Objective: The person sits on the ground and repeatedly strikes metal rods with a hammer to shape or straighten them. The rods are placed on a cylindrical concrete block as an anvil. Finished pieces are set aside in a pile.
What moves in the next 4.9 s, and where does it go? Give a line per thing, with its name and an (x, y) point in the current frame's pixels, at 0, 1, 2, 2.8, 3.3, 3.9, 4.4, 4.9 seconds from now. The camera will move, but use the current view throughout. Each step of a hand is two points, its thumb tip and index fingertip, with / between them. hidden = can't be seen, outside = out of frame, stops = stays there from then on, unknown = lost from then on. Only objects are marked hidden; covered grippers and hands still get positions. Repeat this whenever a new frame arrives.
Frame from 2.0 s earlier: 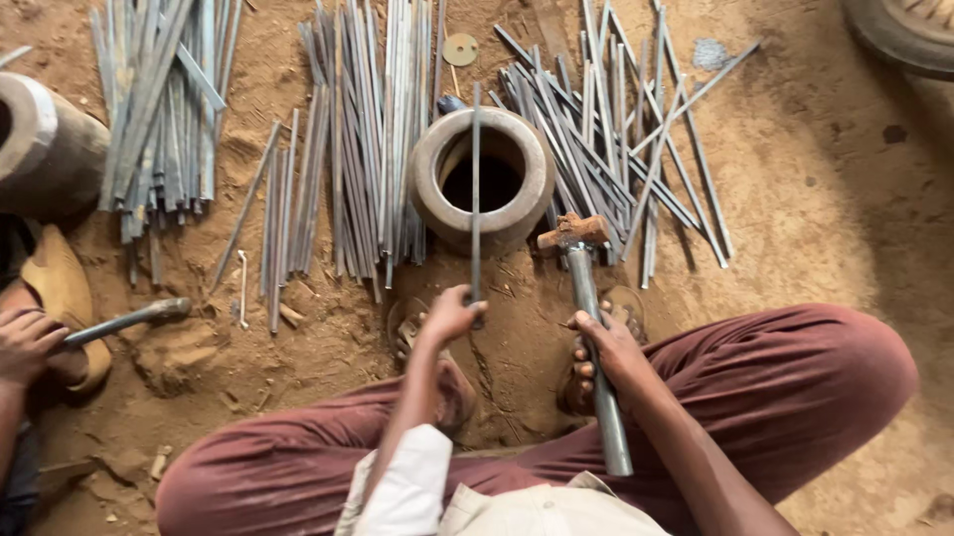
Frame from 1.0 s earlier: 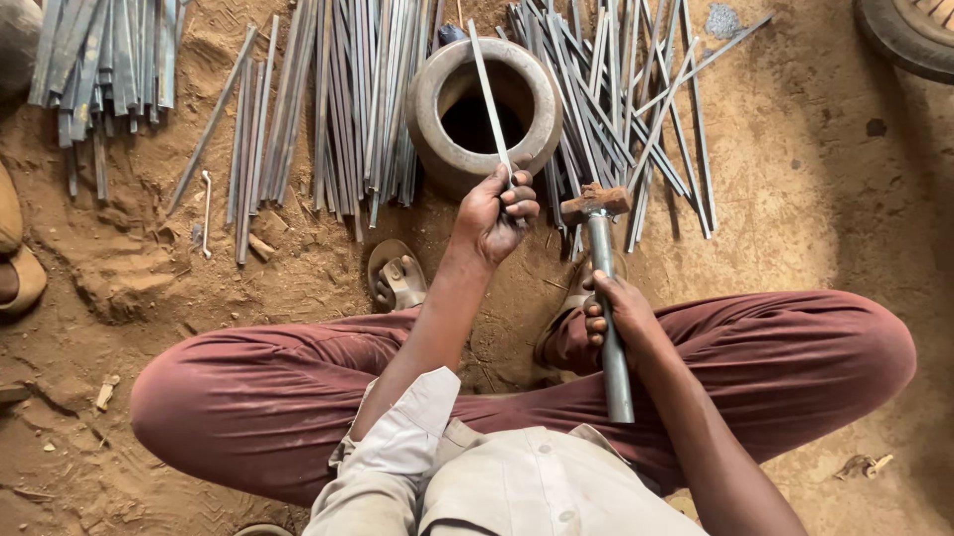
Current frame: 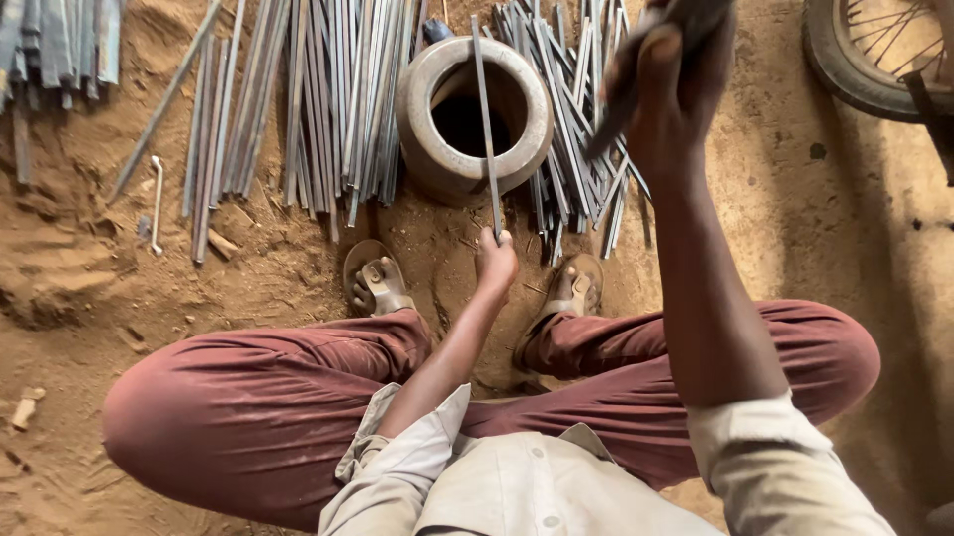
hammer with rusty head and steel handle: (656, 45) (566, 184) (561, 190) (557, 188) (584, 106) (597, 139) (573, 173) (531, 183)
thin grey metal rod: (487, 134) (478, 158) (503, 160) (495, 164) (484, 151) (467, 156) (478, 142) (538, 138)
left hand: (505, 236)/(505, 236) (484, 217)/(494, 228) (498, 185)/(534, 195) (497, 208)/(513, 209) (497, 234)/(493, 241) (484, 209)/(486, 214) (470, 198)/(502, 195) (526, 211)/(545, 221)
right hand: (666, 39)/(659, 24) (546, 183)/(557, 189) (544, 187)/(550, 196) (540, 187)/(550, 192) (576, 129)/(566, 147) (589, 126)/(594, 130) (557, 174)/(560, 185) (520, 187)/(538, 183)

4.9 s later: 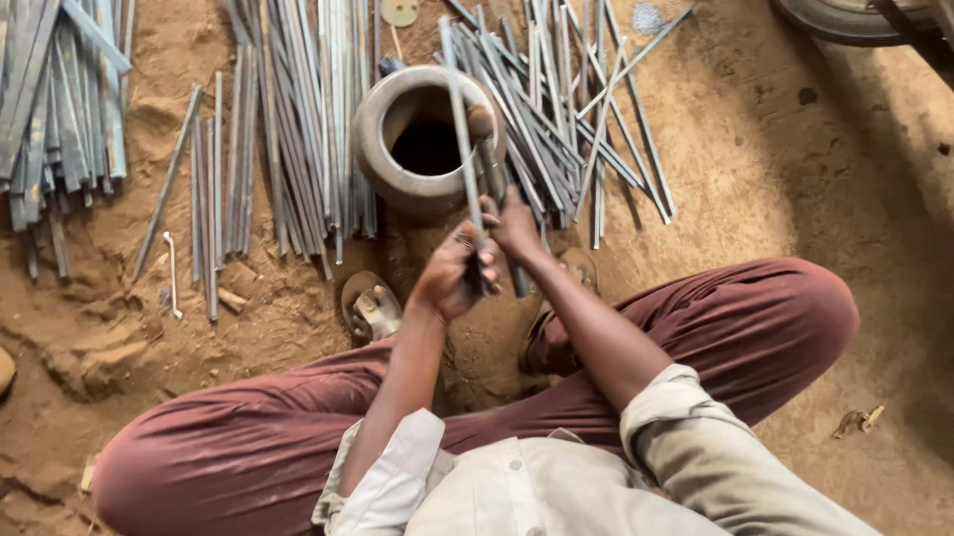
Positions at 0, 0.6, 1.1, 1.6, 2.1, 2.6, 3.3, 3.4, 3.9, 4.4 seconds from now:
hammer with rusty head and steel handle: (498, 194) (488, 194) (483, 192) (498, 198) (491, 191) (491, 183) (492, 181) (490, 184) (486, 221) (484, 207)
thin grey metal rod: hidden hidden hidden hidden hidden hidden (169, 210) (185, 217) (180, 210) (372, 143)
left hand: (472, 220)/(490, 225) (553, 176)/(538, 175) (258, 180)/(249, 185) (184, 213)/(184, 201) (210, 399)/(137, 406) (159, 340)/(133, 347) (196, 288)/(198, 294) (202, 284)/(202, 279) (193, 255)/(201, 265) (387, 219)/(398, 236)
right hand: (488, 199)/(507, 192) (477, 198)/(505, 187) (469, 202)/(495, 194) (484, 206)/(503, 205) (478, 209)/(499, 206) (483, 200)/(501, 198) (481, 195)/(502, 193) (480, 197)/(500, 197) (472, 223)/(483, 224) (468, 215)/(481, 218)

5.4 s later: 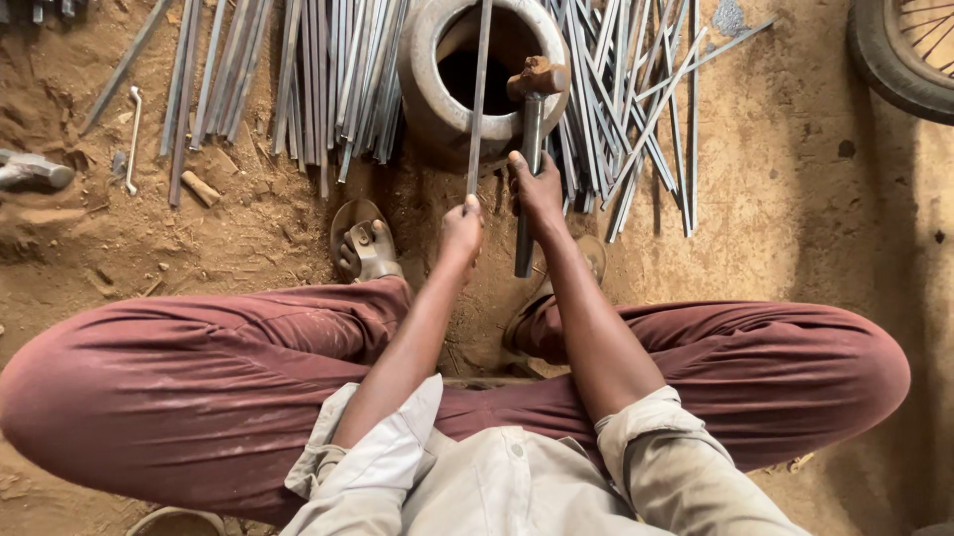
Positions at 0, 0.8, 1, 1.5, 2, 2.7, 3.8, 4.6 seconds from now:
hammer with rusty head and steel handle: (531, 156) (527, 154) (525, 156) (526, 154) (523, 147) (539, 55) (542, 62) (539, 75)
thin grey metal rod: (479, 101) (386, 74) (353, 76) (357, 90) (353, 89) (372, 76) (390, 75) (411, 83)
left hand: (472, 197)/(481, 224) (320, 146)/(320, 154) (281, 133)/(281, 149) (286, 158)/(289, 167) (287, 149)/(291, 159) (291, 155)/(293, 166) (314, 153)/(316, 188) (346, 175)/(338, 185)
right hand: (510, 154)/(520, 158) (509, 154)/(524, 153) (506, 154)/(530, 152) (507, 152)/(529, 149) (509, 146)/(528, 141) (525, 38)/(525, 39) (535, 59)/(534, 76) (539, 65)/(530, 85)

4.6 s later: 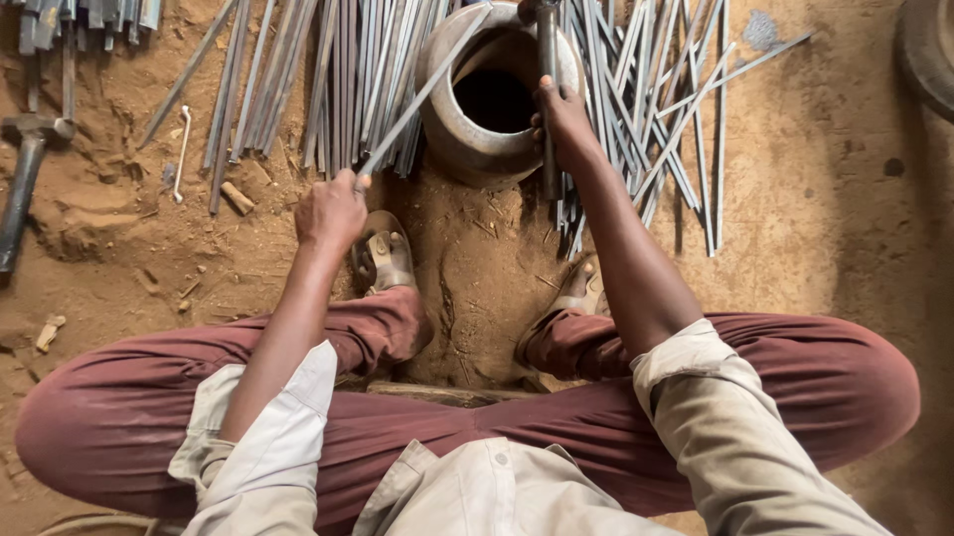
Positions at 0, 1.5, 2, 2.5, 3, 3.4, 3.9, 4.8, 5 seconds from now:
hammer with rusty head and steel handle: (547, 86) (560, 75) (564, 72) (564, 73) (557, 84) (559, 85) (559, 81) (576, 70) (608, 56)
thin grey metal rod: (422, 97) (521, 113) (486, 130) (480, 117) (476, 149) (471, 144) (473, 145) (474, 99) (476, 106)
left hand: (359, 187)/(352, 196) (518, 155)/(551, 155) (481, 212)/(497, 217) (491, 247)/(468, 242) (482, 260)/(477, 269) (469, 254)/(478, 257) (471, 233)/(475, 234) (465, 199)/(464, 208) (459, 192)/(466, 212)
right hand: (546, 77)/(539, 97) (568, 69)/(541, 93) (574, 69)/(545, 94) (575, 70)/(546, 94) (571, 74)/(542, 95) (572, 76)/(542, 97) (571, 76)/(541, 98) (563, 77)/(564, 91) (586, 54)/(596, 37)

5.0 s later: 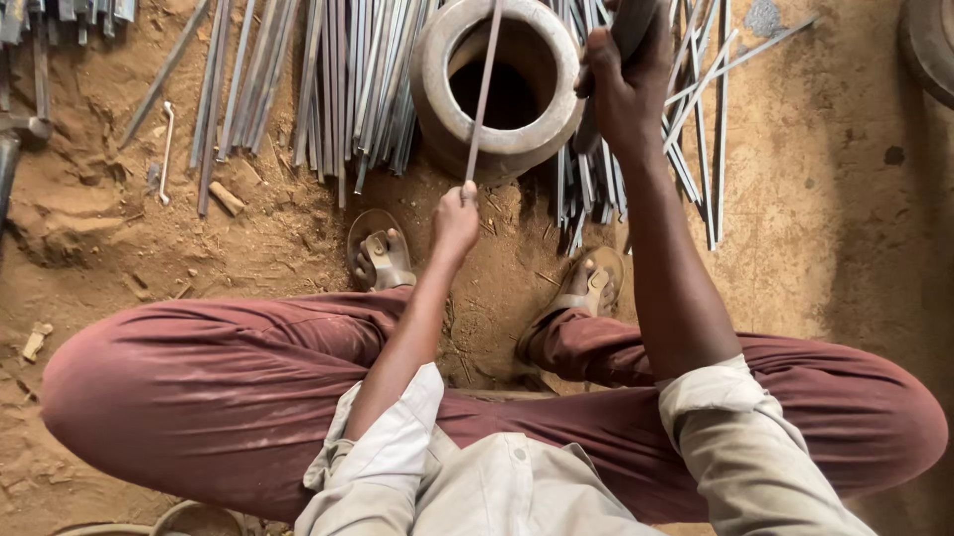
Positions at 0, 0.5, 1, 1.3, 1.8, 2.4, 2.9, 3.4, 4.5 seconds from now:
hammer with rusty head and steel handle: (623, 37) (616, 13) (593, 9) outside (599, 56) (588, 133) (583, 133) (586, 135) (661, 251)
thin grey metal rod: (483, 92) (476, 82) (479, 86) (481, 86) (483, 98) (483, 142) (484, 145) (489, 147) (504, 105)
left hand: (466, 181)/(473, 202) (464, 171)/(468, 191) (466, 176)/(467, 195) (465, 186)/(465, 204) (468, 189)/(473, 212) (470, 192)/(498, 190) (488, 209)/(490, 214) (498, 215)/(474, 200) (489, 22)/(508, 14)
right hand: (600, 35)/(610, 17) (585, 59)/(590, 44) (573, 80)/(576, 53) (575, 43)/(571, 24) (579, 108)/(585, 98) (571, 158)/(578, 146) (564, 153)/(574, 143) (568, 157)/(578, 147) (649, 239)/(646, 241)

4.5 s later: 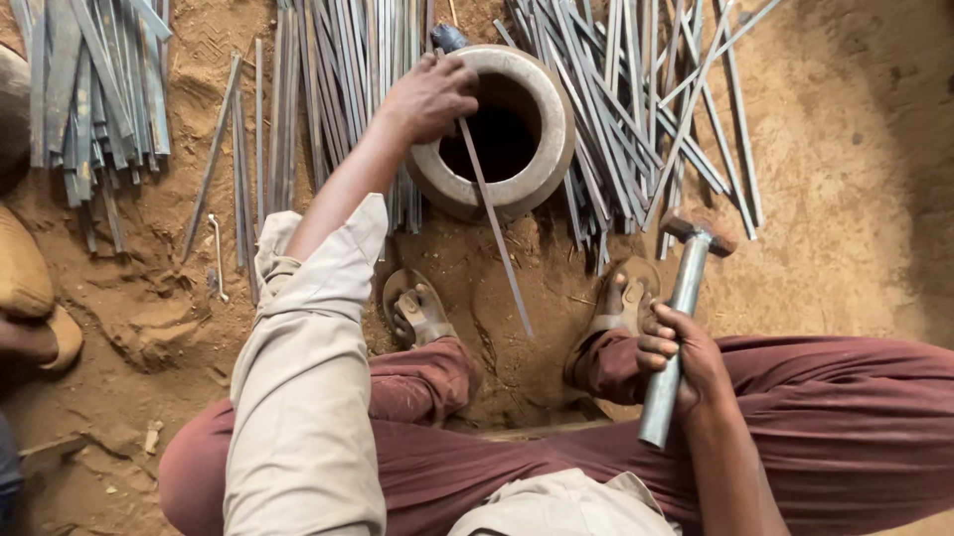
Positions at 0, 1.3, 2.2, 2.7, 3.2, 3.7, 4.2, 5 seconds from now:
hammer with rusty head and steel handle: (680, 316) (626, 337) (625, 280) (617, 289) (616, 271) (613, 276) (626, 356) (586, 227)
thin grey metal rod: (486, 197) (517, 215) (516, 208) (513, 199) (509, 197) (497, 195) (504, 208) (492, 188)
left hand: (449, 130)/(466, 116) (519, 280)/(523, 284) (549, 279)/(542, 281) (555, 290)/(548, 286) (557, 297)/(543, 282) (535, 293)/(530, 293) (519, 282)/(531, 290) (514, 256)/(523, 266)
right hand: (664, 306)/(661, 307) (600, 344)/(605, 335) (590, 304)/(586, 300) (580, 317)/(576, 308) (582, 310)/(579, 298) (591, 314)/(586, 304) (601, 372)/(607, 364) (568, 257)/(573, 245)

